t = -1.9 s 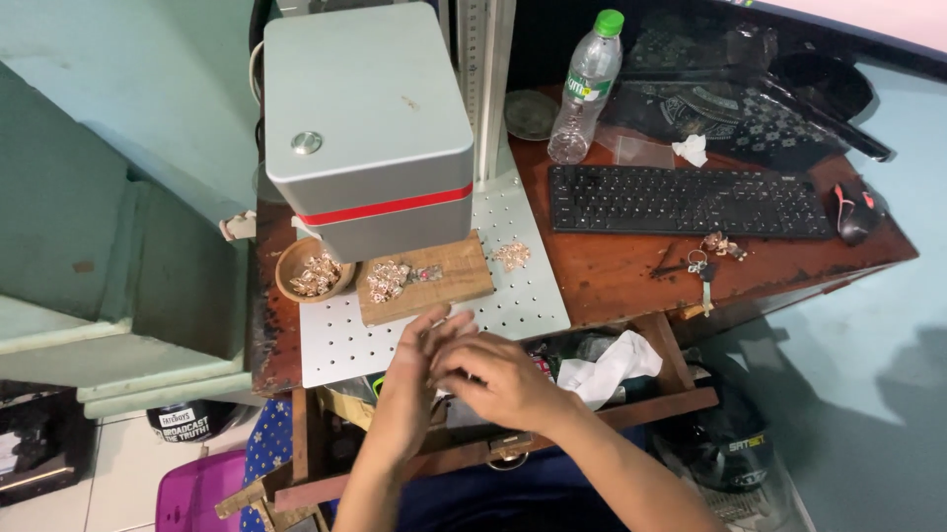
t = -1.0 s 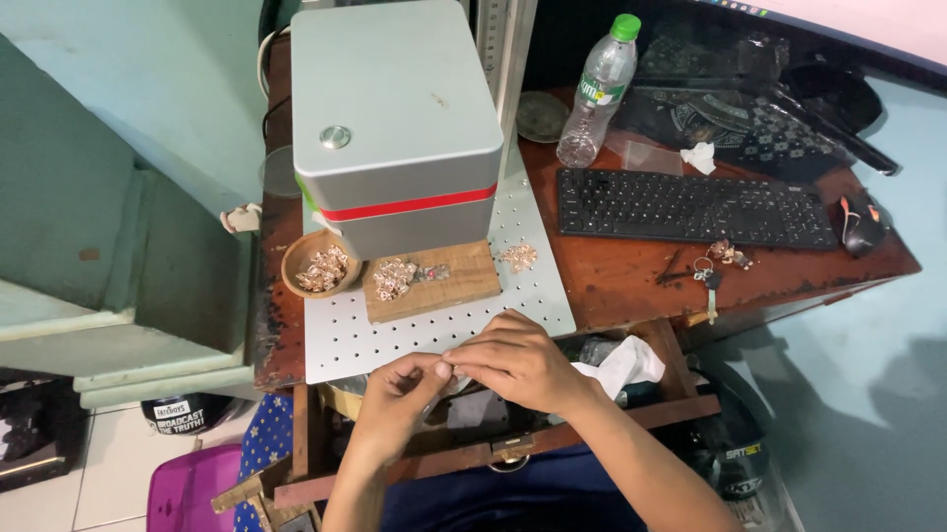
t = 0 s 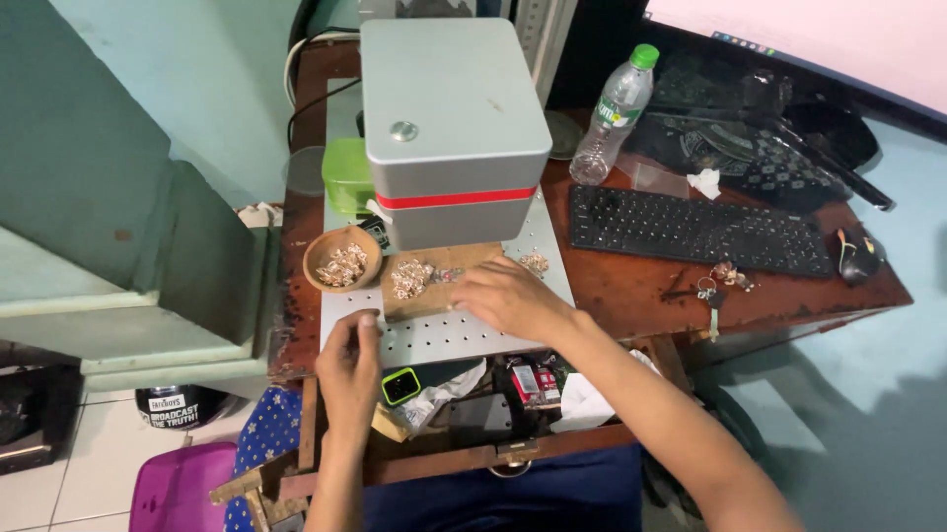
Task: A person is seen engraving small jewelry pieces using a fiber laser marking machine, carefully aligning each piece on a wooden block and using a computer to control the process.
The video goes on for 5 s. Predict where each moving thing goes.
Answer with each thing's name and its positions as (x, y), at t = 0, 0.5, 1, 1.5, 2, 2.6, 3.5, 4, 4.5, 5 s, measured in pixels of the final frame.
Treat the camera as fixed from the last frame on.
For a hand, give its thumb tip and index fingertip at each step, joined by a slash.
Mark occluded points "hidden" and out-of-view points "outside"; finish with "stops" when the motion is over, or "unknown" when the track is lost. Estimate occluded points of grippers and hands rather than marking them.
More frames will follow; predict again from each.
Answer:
small rose-gold jewelry piece: (451, 304) (453, 282) stops
left hand: (366, 320)/(375, 317) (358, 327)/(371, 331) (357, 324)/(370, 326) (358, 325)/(370, 327) (356, 326)/(369, 329) (389, 333)/(365, 307) (384, 325)/(377, 308) (381, 327)/(375, 309) (383, 295)/(288, 240) (397, 261)/(347, 221)
right hand: (461, 298)/(446, 301) (477, 273)/(446, 273) (469, 228)/(472, 232) (439, 254)/(471, 240) (446, 261)/(426, 233) (513, 310)/(521, 283) (512, 312)/(512, 294) stops

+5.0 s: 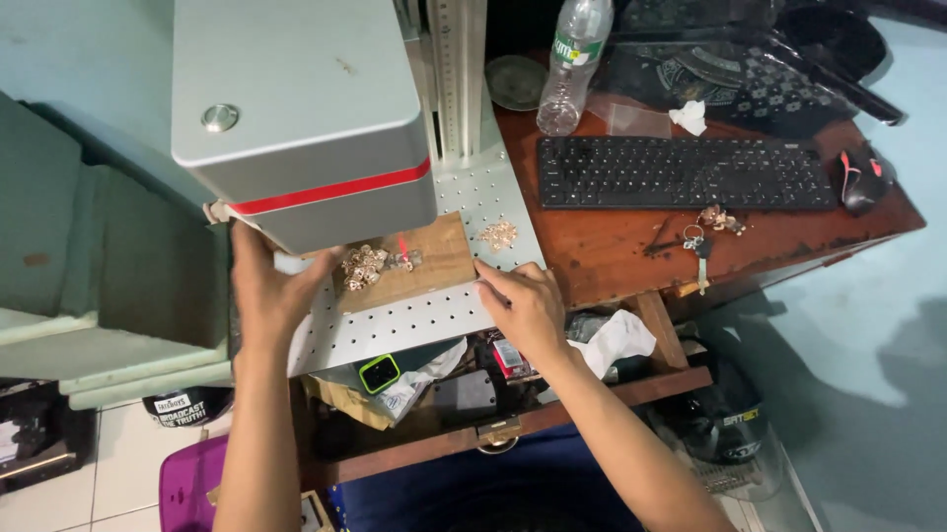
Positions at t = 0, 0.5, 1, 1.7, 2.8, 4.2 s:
left hand: (344, 251)/(282, 214) (378, 203)/(343, 164) (339, 295)/(300, 261) (361, 314)/(328, 288) (360, 316)/(329, 291) (354, 318)/(327, 293)
right hand: (483, 290)/(476, 265) (485, 288)/(476, 264) (483, 291)/(478, 264) (486, 290)/(478, 268) (485, 292)/(476, 271) (502, 255)/(509, 236)

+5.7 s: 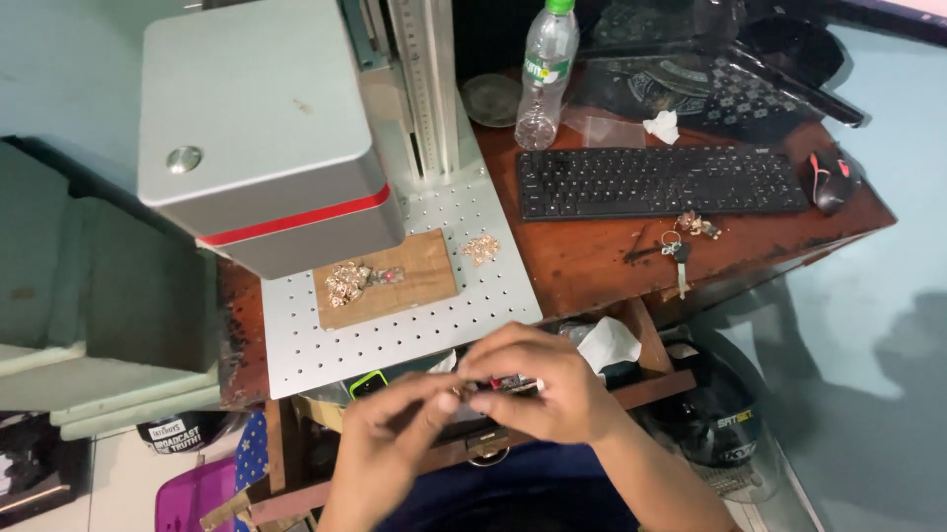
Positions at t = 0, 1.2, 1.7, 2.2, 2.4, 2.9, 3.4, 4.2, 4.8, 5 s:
small rose-gold jewelry piece: (465, 390) (481, 494) (477, 470) (482, 248) hidden hidden hidden hidden hidden hidden
small rose-gold jewelry piece: hidden hidden hidden hidden hidden (333, 292) (334, 288) (398, 330) (386, 287) (394, 282)
left hand: (455, 400)/(467, 379) (484, 505)/(486, 486) (475, 480)/(475, 461) (332, 312)/(319, 300) (336, 304)/(327, 297) (336, 298)/(329, 291) (338, 295)/(333, 286) (409, 341)/(393, 332) (308, 343)/(303, 332) (304, 350)/(300, 338)
right hand: (472, 400)/(464, 373) (492, 489)/(484, 479) (482, 458)/(479, 451) (488, 257)/(488, 248) (484, 252)/(480, 236) (481, 254)/(474, 240) (479, 255)/(470, 243) (406, 332)/(398, 329) (396, 276)/(386, 285) (394, 267)/(384, 283)

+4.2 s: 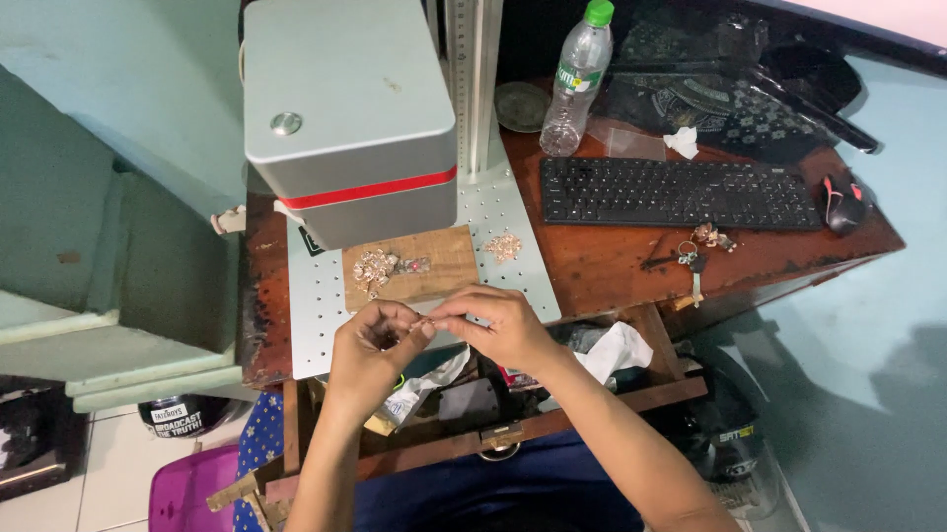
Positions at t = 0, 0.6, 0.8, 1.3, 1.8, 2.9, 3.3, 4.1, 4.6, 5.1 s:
small rose-gold jewelry piece: (426, 318) (413, 277) (420, 274) stops
left hand: (434, 330)/(419, 320) (336, 326)/(331, 316) (331, 333)/(328, 321) (338, 335)/(336, 325) (339, 335)/(336, 325) (341, 334)/(339, 325) (340, 336)/(338, 326) (366, 323)/(336, 293) (355, 321)/(342, 299) (356, 319)/(342, 298)
right hand: (436, 319)/(428, 316) (422, 268)/(411, 276) (420, 260)/(408, 275) (426, 248)/(407, 260) (408, 253)/(418, 256) (410, 258)/(416, 254) (408, 258)/(414, 258) (480, 298)/(485, 264) (479, 296)/(479, 276) (481, 296)/(481, 274)

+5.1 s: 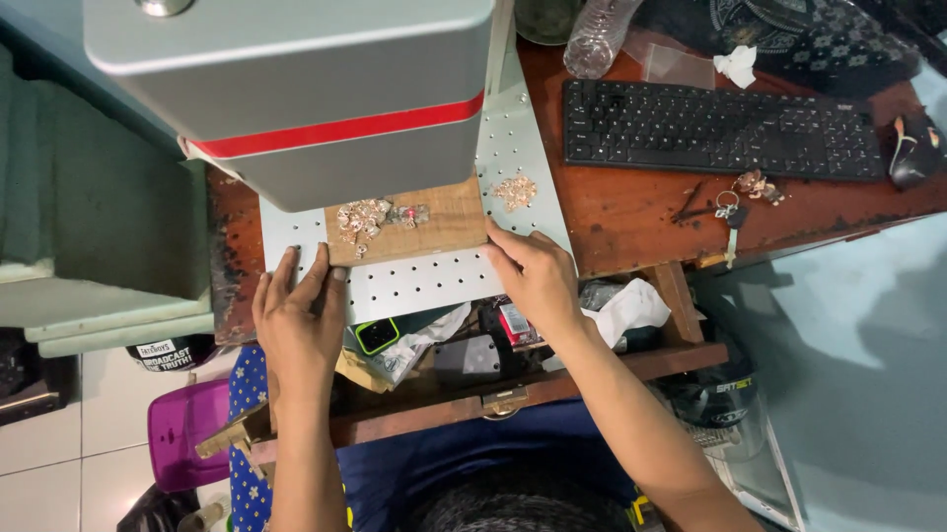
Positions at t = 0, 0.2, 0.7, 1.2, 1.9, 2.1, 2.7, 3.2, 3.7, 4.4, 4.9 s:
small rose-gold jewelry piece: (361, 250) (361, 250) (361, 250) (361, 250) (361, 250) (361, 250) (364, 251) (381, 264) (400, 280) (414, 224) (411, 222)
left hand: (341, 273)/(324, 248) (341, 274)/(323, 247) (340, 279)/(323, 250) (342, 278)/(323, 250) (342, 278)/(324, 248) (341, 279)/(324, 249) (366, 269)/(355, 260) (368, 275)/(372, 268) (396, 282)/(374, 258) (350, 282)/(352, 266) (343, 285)/(350, 269)
right hand: (487, 250)/(488, 224) (491, 251)/(499, 216) (612, 106)/(630, 81) (552, 119)/(574, 77) (402, 234)/(415, 214) (411, 221)/(418, 210) (478, 198)/(479, 188) (398, 266)/(384, 255) (404, 285)/(399, 287) (424, 213)/(408, 224) (424, 211)/(407, 224)

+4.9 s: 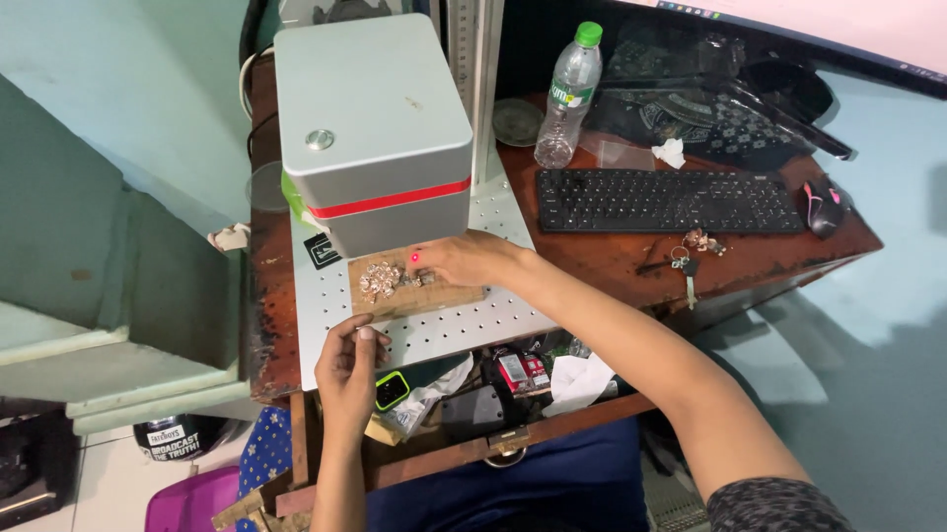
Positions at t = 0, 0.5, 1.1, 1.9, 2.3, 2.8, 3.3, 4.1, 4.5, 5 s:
left hand: (365, 330)/(370, 318) (364, 330)/(371, 319) (363, 331)/(371, 319) (364, 331)/(371, 319) (412, 309)/(404, 290) (421, 296)/(419, 286) (422, 297)/(419, 282) (373, 326)/(343, 298) stops
right hand: (429, 269)/(415, 281) (431, 259)/(414, 277) (424, 266)/(417, 266) (417, 279)/(419, 279) (419, 274)/(409, 272) (417, 266)/(416, 262) (414, 265)/(418, 249) (469, 309)/(473, 269) stops

